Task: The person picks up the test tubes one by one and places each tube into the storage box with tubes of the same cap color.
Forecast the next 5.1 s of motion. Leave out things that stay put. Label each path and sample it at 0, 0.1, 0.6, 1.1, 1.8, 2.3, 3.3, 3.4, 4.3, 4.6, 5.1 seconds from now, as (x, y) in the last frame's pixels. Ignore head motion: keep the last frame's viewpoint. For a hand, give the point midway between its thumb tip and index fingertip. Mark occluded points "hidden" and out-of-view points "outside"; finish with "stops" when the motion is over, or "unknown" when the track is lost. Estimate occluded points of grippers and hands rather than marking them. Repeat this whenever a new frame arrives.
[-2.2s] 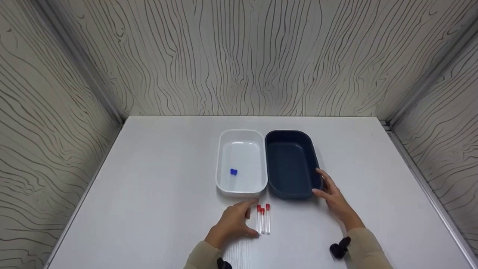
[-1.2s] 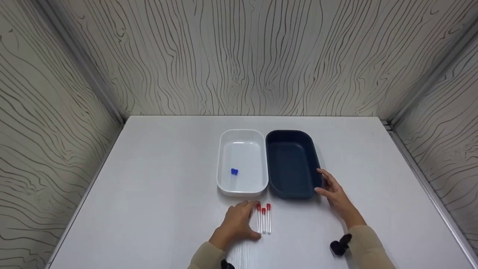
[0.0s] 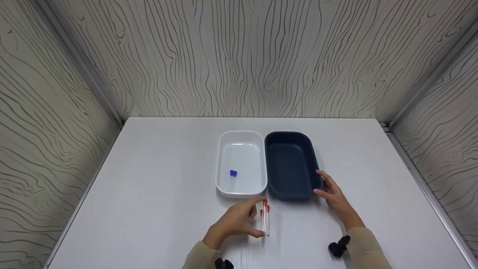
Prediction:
clear test tube with red cap: (265, 217) (266, 216) (270, 207) (276, 197) (282, 182) (289, 177) (301, 176) (301, 176) (300, 182) stops
left hand: (271, 223) (272, 222) (276, 213) (283, 203) (289, 189) (296, 183) (308, 182) (308, 181) (306, 188) (305, 189) (305, 185)

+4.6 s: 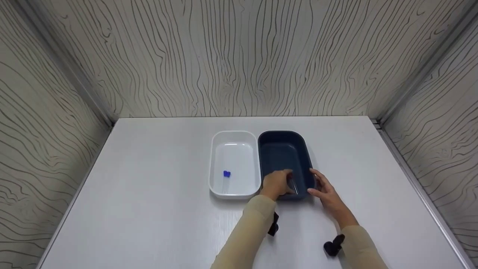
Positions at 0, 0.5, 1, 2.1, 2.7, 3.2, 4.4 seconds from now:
left hand: (299, 188) (300, 184) (300, 182) (298, 189) (293, 201) (284, 215) (265, 229)

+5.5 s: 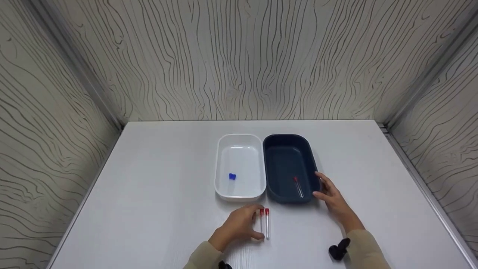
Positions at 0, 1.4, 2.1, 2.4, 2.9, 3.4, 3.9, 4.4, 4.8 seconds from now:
clear test tube with red cap: (262, 223) (276, 206) (284, 191) (287, 187) (293, 182) (296, 182) (295, 185) stops
left hand: (269, 229) (284, 212) (291, 197) (295, 192) (300, 187) (303, 187) (302, 189) stops

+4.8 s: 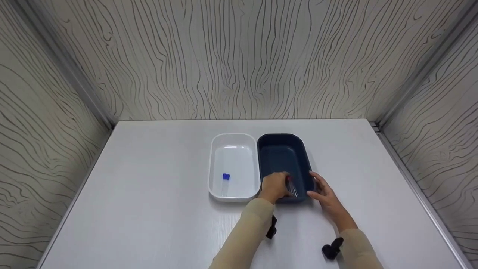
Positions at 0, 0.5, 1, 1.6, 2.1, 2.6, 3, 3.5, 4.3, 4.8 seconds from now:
left hand: (297, 192) (298, 192) (301, 186) (304, 194) (296, 210) (291, 220) (282, 223) (274, 227) (269, 229) (269, 230)

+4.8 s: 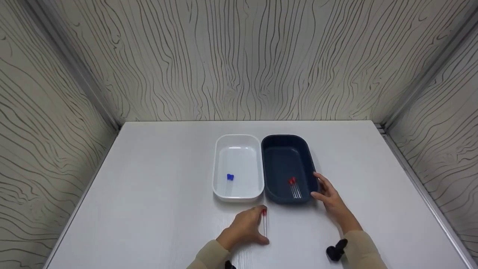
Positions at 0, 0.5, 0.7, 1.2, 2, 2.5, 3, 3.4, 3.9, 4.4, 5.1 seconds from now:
clear test tube with red cap: (264, 224) (269, 224) (270, 224) (274, 222) (284, 209) (289, 198) (292, 188) (292, 183) (293, 179) (299, 182) (300, 183)
left hand: (272, 231) (276, 230) (278, 230) (282, 229) (292, 215) (297, 204) (299, 194) (300, 188) (302, 185) (307, 188) (307, 190)

